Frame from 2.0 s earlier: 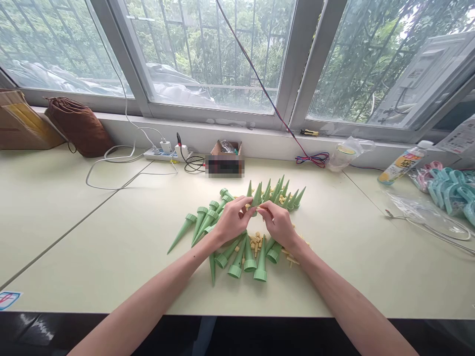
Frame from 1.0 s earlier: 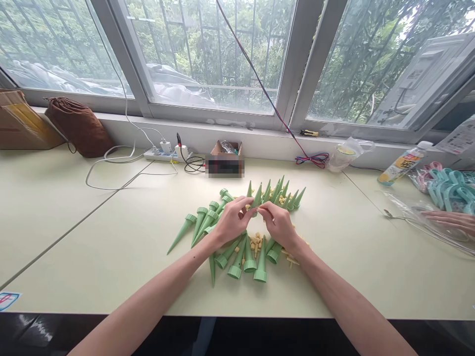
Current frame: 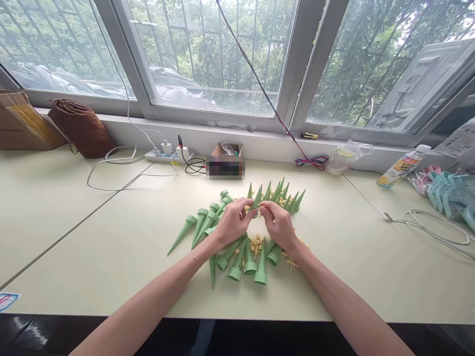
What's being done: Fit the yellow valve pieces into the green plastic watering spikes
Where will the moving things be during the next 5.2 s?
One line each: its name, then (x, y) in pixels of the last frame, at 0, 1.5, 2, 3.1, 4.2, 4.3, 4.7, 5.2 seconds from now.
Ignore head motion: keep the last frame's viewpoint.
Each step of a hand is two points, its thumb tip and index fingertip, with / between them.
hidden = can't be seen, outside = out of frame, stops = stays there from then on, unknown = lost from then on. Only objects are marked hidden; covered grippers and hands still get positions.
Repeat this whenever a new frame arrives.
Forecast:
left hand: (256, 210)/(257, 207) (257, 211)/(259, 208) (258, 211)/(260, 207) (256, 205)/(256, 204) (260, 213)/(257, 209) (261, 215)/(258, 208) (261, 220)/(255, 221) (263, 221)/(260, 212)
right hand: (262, 209)/(258, 206) (263, 209)/(258, 212) (265, 208)/(259, 208) (260, 210)/(257, 202) (264, 210)/(260, 207) (268, 212)/(262, 208) (269, 215)/(262, 211) (269, 217)/(269, 223)

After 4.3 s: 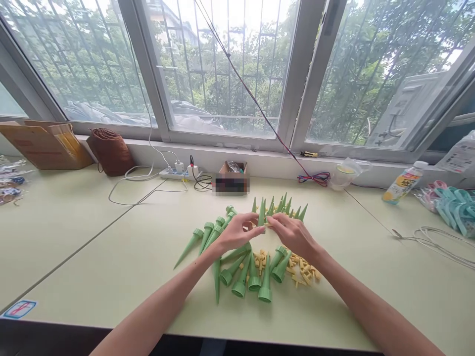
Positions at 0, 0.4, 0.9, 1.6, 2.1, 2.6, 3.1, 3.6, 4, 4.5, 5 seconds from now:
left hand: (266, 228)/(264, 222) (267, 233)/(261, 234) (268, 234)/(265, 226) (266, 228)/(262, 224) (267, 231)/(259, 230) (268, 231)/(262, 227) (268, 232)/(262, 229) (269, 233)/(262, 229) (269, 233)/(263, 230) (270, 234)/(262, 231) (270, 235)/(265, 227)
right hand: (273, 225)/(267, 222) (275, 229)/(267, 225) (274, 230)/(274, 237) (272, 229)/(267, 222) (273, 230)/(268, 224) stops

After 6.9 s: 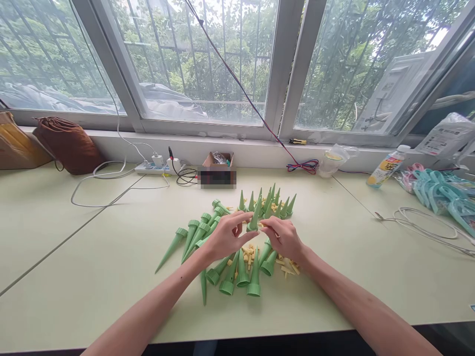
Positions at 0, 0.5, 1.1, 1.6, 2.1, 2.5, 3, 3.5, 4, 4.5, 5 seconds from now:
left hand: (257, 233)/(257, 220) (258, 232)/(257, 221) (258, 232)/(257, 220) (257, 232)/(256, 219) (257, 232)/(256, 219) (258, 232)/(257, 219) (258, 233)/(258, 221) (257, 226)/(253, 217) (257, 227)/(250, 228) stops
right hand: (264, 227)/(261, 229) (264, 227)/(260, 228) (265, 227)/(260, 228) (265, 227)/(260, 228) (264, 227)/(260, 228) (265, 226)/(261, 229) (266, 223)/(264, 232) (260, 225)/(257, 214) (261, 224)/(256, 219) stops

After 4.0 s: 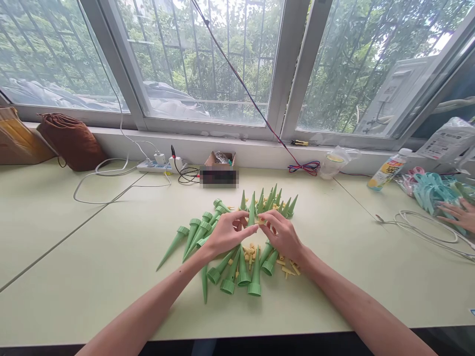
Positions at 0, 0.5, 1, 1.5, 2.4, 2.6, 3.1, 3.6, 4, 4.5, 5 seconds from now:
left hand: (258, 227)/(251, 227) (259, 228)/(249, 230) (259, 229)/(251, 229) (259, 229)/(252, 228) (259, 232)/(256, 219) stops

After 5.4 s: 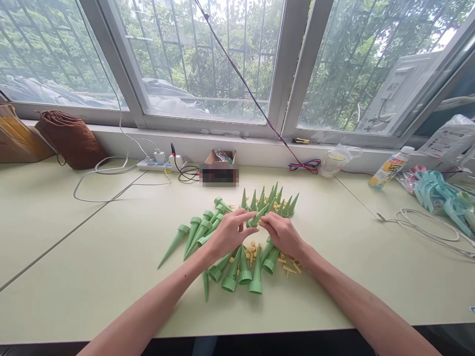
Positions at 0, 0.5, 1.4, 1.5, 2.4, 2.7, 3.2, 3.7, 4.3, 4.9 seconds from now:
green plastic watering spike: (257, 218) (257, 218) (252, 209) (251, 209) (253, 215) (256, 214) (260, 218) (252, 209) (253, 215) (253, 217)
left hand: (258, 229)/(260, 216) (259, 229)/(260, 216) (258, 223)/(255, 214) (258, 222)/(253, 218) (259, 222)/(256, 226) (258, 225)/(259, 214) (256, 223)/(263, 217) (260, 222)/(254, 224) (258, 220)/(252, 228) (259, 224)/(248, 230)

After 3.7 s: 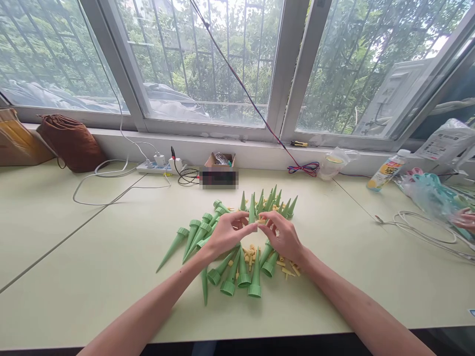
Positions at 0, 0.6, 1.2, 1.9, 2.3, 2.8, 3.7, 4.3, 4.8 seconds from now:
green plastic watering spike: (252, 212) (252, 218) (252, 219) (256, 220) (256, 218) (258, 221) (254, 227) (256, 221) (257, 223)
left hand: (259, 225)/(253, 226) (258, 223)/(252, 231) (258, 227)/(248, 233) (255, 228)/(262, 218) (257, 226)/(261, 214) (253, 215)/(248, 233) (257, 226)/(251, 226) (254, 227)/(258, 218) (252, 226)/(261, 216)

